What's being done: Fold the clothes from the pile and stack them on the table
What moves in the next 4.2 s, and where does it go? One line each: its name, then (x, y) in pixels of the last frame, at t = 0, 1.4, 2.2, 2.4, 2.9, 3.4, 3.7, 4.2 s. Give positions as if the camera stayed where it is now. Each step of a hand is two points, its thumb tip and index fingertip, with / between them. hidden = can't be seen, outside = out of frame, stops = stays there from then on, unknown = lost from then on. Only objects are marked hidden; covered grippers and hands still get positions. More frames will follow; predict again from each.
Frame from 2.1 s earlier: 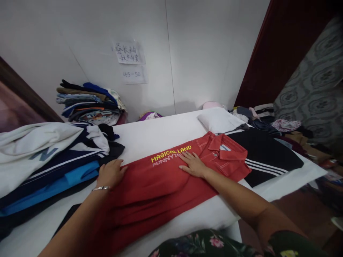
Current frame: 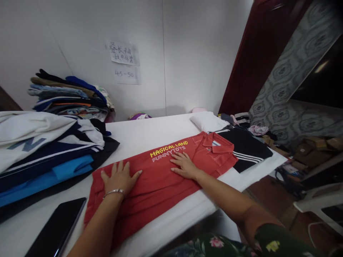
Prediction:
red long-sleeved polo shirt with lettering: (167, 173) (176, 173) (181, 170) (180, 172) (179, 172) stops
left hand: (140, 169)/(130, 162) (154, 174)/(146, 166) (128, 172)/(119, 174) (127, 171)/(119, 174) (125, 170)/(118, 172) (122, 172)/(110, 171) (120, 175)/(113, 170) (135, 172)/(131, 167)

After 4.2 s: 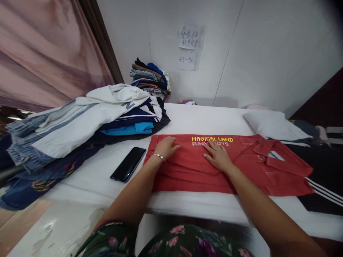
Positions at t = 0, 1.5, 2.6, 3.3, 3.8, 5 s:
left hand: (177, 145)/(175, 141) (197, 147)/(199, 143) (195, 148)/(195, 143) (194, 164)/(196, 158) (191, 166)/(194, 158) (185, 163)/(189, 164)
right hand: (204, 154)/(204, 145) (202, 152)/(202, 145) (214, 144)/(213, 150) (216, 145)/(214, 143) (232, 164)/(230, 154) (217, 170)/(209, 156)

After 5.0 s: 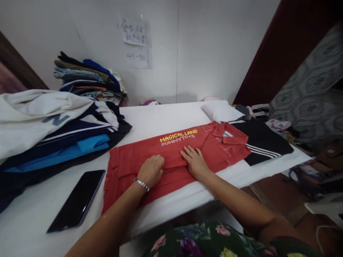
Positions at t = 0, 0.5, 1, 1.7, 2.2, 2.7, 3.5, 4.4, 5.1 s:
red long-sleeved polo shirt with lettering: (180, 158) (178, 157) (178, 158) (178, 157) (179, 158) (179, 158) (179, 158) (179, 155) (187, 159)
left hand: (158, 168)/(162, 168) (146, 164)/(152, 167) (139, 170)/(146, 170) (142, 170)/(146, 170) (143, 169)/(147, 170) (142, 169)/(145, 168) (143, 169)/(146, 168) (141, 170)/(146, 170) (135, 181)/(146, 176)
right hand: (190, 163)/(181, 152) (188, 164)/(179, 153) (193, 172)/(187, 160) (246, 150)/(241, 143) (250, 155)/(244, 150) (253, 152)/(245, 147) (251, 149)/(248, 147) (233, 151)/(228, 147) (184, 170)/(178, 160)

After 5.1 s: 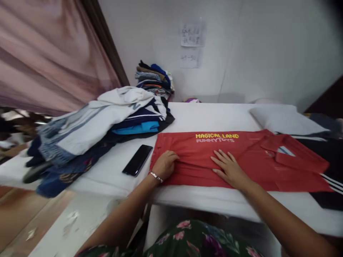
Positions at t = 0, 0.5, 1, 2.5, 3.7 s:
red long-sleeved polo shirt with lettering: (220, 160) (221, 161) (221, 159) (210, 154) (211, 157)
left hand: (171, 162)/(179, 161) (162, 157)/(158, 156) (161, 150)/(159, 152) (178, 154)/(176, 145) (178, 155)/(178, 147)
right hand: (213, 169)/(209, 157) (215, 174)/(209, 164) (215, 173)/(208, 166) (269, 133)/(262, 130) (246, 134)/(247, 131)

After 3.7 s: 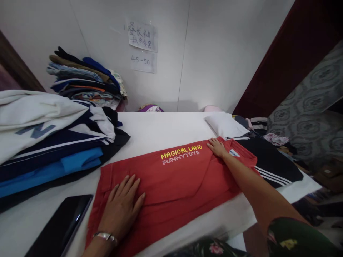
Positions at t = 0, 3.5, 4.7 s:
red long-sleeved polo shirt with lettering: (182, 178) (175, 178) (179, 179)
right hand: (208, 144)/(207, 140) (202, 174)/(199, 162) (194, 187)/(187, 179)

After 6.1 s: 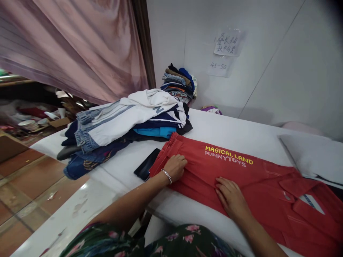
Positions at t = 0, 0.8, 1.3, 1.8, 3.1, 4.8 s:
red long-sleeved polo shirt with lettering: (225, 180) (221, 176) (219, 175) (218, 173) (218, 174) (232, 181)
left hand: (182, 166)/(184, 167) (188, 156)/(187, 156) (189, 159)/(190, 152) (190, 159)/(189, 152) (191, 159)/(190, 152) (197, 139)/(197, 119)
right hand: (219, 190)/(214, 187) (241, 181)/(236, 170) (291, 167)/(284, 162) (291, 165)/(292, 168) (255, 175)/(259, 168) (221, 182)/(219, 169)

